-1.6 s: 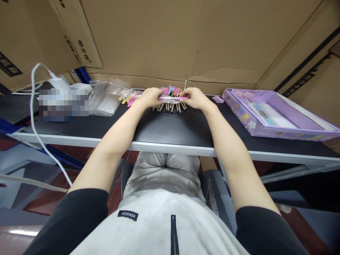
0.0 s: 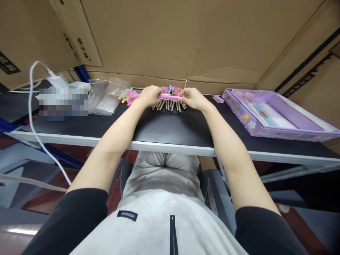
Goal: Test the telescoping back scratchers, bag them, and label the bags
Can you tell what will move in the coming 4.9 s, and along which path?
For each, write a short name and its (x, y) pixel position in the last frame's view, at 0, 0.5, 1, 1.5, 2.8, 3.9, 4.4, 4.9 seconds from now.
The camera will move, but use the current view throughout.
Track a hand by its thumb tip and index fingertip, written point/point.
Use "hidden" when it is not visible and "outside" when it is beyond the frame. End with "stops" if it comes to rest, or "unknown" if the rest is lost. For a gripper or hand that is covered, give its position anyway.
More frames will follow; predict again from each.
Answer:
pink telescoping back scratcher: (161, 96) (160, 97) (160, 97) (161, 100) (173, 106) (164, 94) (164, 101) (166, 104)
long clear plastic bag: (153, 96) (154, 97) (155, 97) (158, 100) (173, 109) (166, 92) (166, 100) (168, 103)
left hand: (159, 99)/(160, 99) (162, 100)/(164, 100) (162, 101)/(164, 100) (166, 103)/(169, 103) (172, 99)/(175, 96) (160, 100)/(163, 93) (156, 105)/(160, 101) (157, 107)/(162, 104)
right hand: (172, 101)/(176, 100) (168, 103)/(175, 102) (167, 104)/(176, 103) (174, 93)/(179, 95) (166, 107)/(172, 104) (177, 100)/(178, 100) (196, 106)/(195, 107) (196, 105)/(195, 107)

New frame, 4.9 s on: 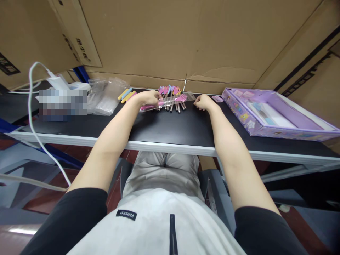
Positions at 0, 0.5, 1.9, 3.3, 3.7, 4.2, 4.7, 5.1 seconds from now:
pink telescoping back scratcher: (165, 103) (161, 102) (161, 93) (169, 110) (167, 108) stops
long clear plastic bag: (167, 103) (163, 101) (163, 92) (171, 109) (169, 107) stops
small purple label: hidden hidden hidden hidden hidden hidden (219, 95) (214, 89)
bunch of colorful back scratchers: (170, 99) (170, 99) (159, 102) (154, 92) stops
left hand: (156, 107)/(161, 104) (152, 106)/(157, 103) (154, 98)/(158, 94) (159, 113)/(166, 108) (158, 112)/(163, 106) (157, 112)/(162, 107) stops
right hand: (195, 105)/(194, 107) (195, 106)/(194, 106) (166, 101)/(166, 99) (230, 94)/(227, 92) unknown

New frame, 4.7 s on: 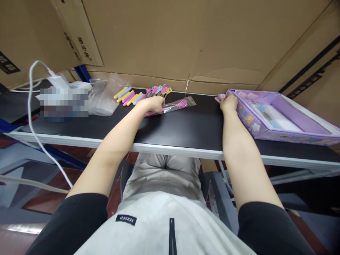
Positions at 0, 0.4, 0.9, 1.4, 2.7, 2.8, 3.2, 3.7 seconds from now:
small purple label: (222, 96) (217, 91) (193, 98) (193, 96) (194, 98) (194, 98) (196, 96) (197, 95)
right hand: (221, 99)/(223, 98) (217, 92)/(217, 93) (193, 101)/(194, 97) (195, 98)/(193, 98) (197, 101)/(195, 97) (197, 101)/(195, 97) (194, 97)/(197, 96) (196, 98)/(198, 94)

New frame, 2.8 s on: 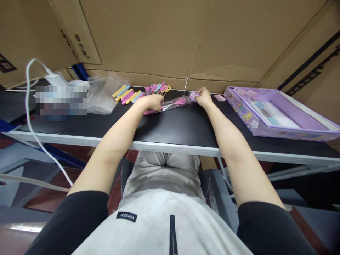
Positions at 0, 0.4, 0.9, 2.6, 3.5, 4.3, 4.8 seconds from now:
small purple label: (193, 96) (196, 93) (196, 93) (197, 92) (197, 92) stops
left hand: (155, 111)/(161, 106) (156, 112)/(162, 107) (156, 112)/(162, 107) (88, 100)/(77, 98) (94, 100)/(78, 97) (160, 78)/(162, 77) (189, 93)/(191, 94)

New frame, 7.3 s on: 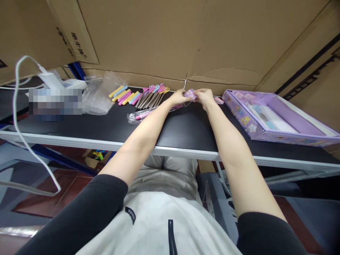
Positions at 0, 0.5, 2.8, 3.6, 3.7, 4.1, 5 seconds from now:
small purple label: (190, 94) (191, 96) (188, 101) (188, 101) (189, 101) (189, 100) (184, 92)
left hand: (191, 99)/(188, 95) (191, 105)/(190, 96) (87, 75)/(77, 89) (82, 82)/(82, 78) (106, 74)/(110, 71) (178, 104)/(181, 97) (178, 94)/(180, 92)
right hand: (193, 94)/(193, 92) (192, 95)/(193, 92) (191, 101)/(193, 97) (191, 101)/(192, 97) (191, 100)/(192, 97) (190, 100)/(193, 95) (184, 92)/(188, 92)

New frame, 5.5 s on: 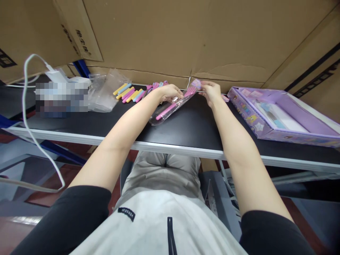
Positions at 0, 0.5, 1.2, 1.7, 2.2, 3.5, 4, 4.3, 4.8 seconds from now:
pink telescoping back scratcher: (176, 105) (164, 88) (162, 85) (166, 86) (228, 76) hidden (274, 115) stops
long clear plastic bag: (176, 105) (163, 87) (161, 85) (165, 86) (227, 76) hidden (276, 116) stops
small purple label: (197, 84) (144, 65) (140, 67) (144, 69) (202, 68) hidden hidden hidden hidden
left hand: (183, 99)/(183, 93) (161, 78)/(157, 74) (162, 83)/(156, 79) (172, 86)/(165, 80) (175, 97)/(177, 92) (175, 104)/(178, 105) (165, 83)/(165, 81) (148, 88)/(147, 85) (144, 100)/(145, 98)
right hand: (199, 87)/(198, 82) (174, 93)/(178, 89) (171, 97)/(171, 90) (170, 97)/(170, 90) (239, 86)/(238, 79) unknown

